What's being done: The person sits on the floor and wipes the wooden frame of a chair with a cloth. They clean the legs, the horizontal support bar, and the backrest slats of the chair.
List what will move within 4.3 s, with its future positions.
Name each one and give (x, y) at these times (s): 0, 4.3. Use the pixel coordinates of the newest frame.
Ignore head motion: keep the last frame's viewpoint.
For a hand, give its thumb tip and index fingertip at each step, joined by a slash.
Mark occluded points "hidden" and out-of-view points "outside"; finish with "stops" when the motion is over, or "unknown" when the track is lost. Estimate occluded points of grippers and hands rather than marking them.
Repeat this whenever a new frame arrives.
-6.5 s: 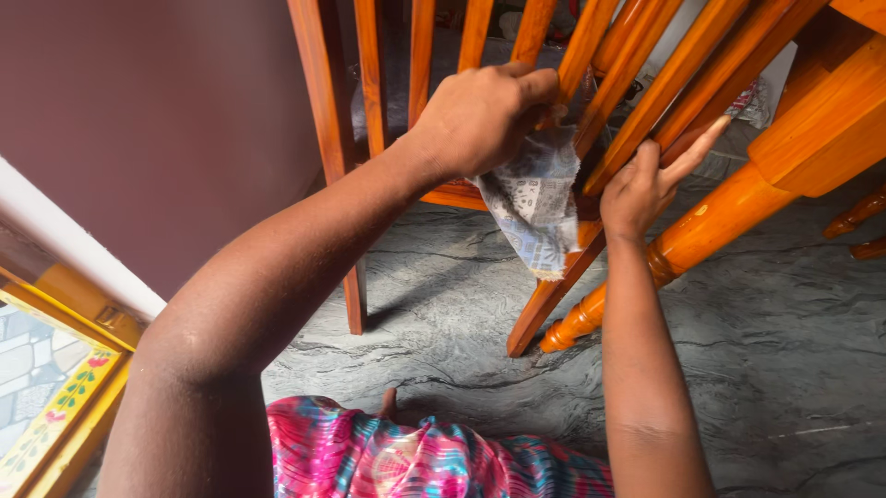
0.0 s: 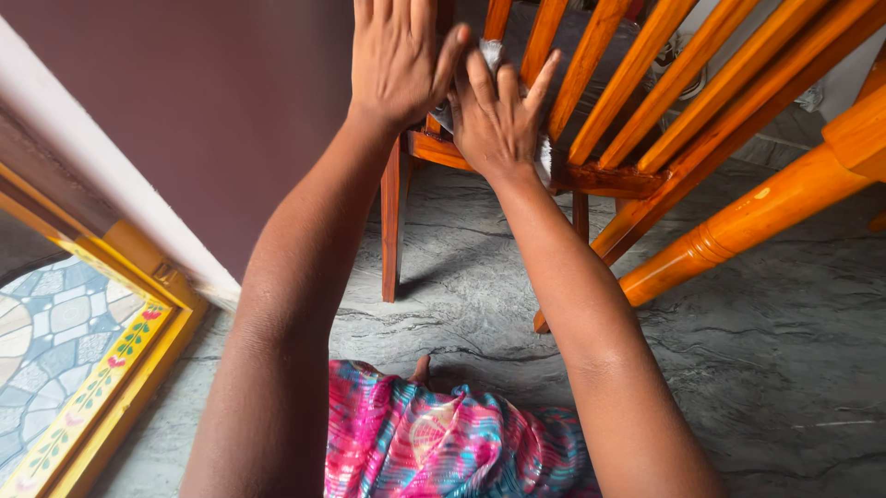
blue-grey patterned cloth: (509, 111) (496, 4)
left hand: (456, 22)/outside outside
right hand: (455, 87)/(465, 63) (550, 111)/(551, 99)

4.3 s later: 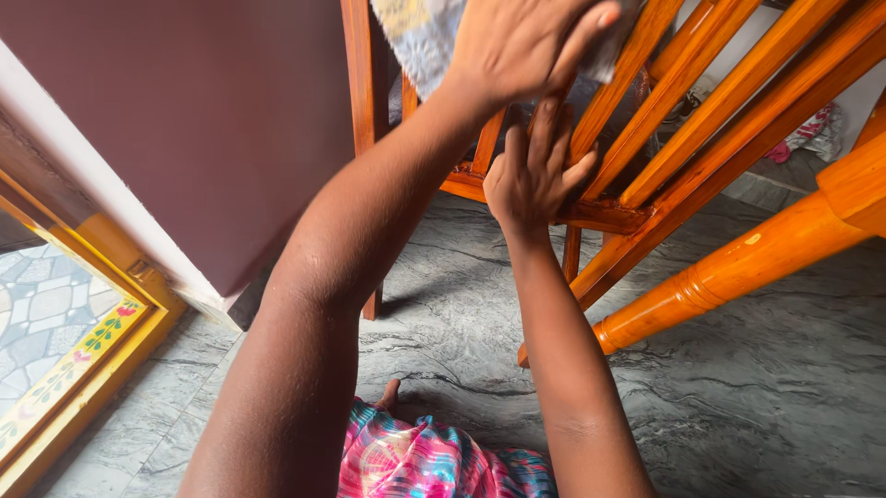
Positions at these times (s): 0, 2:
right hand: (517, 142)/(518, 130) (484, 188)/(498, 158)

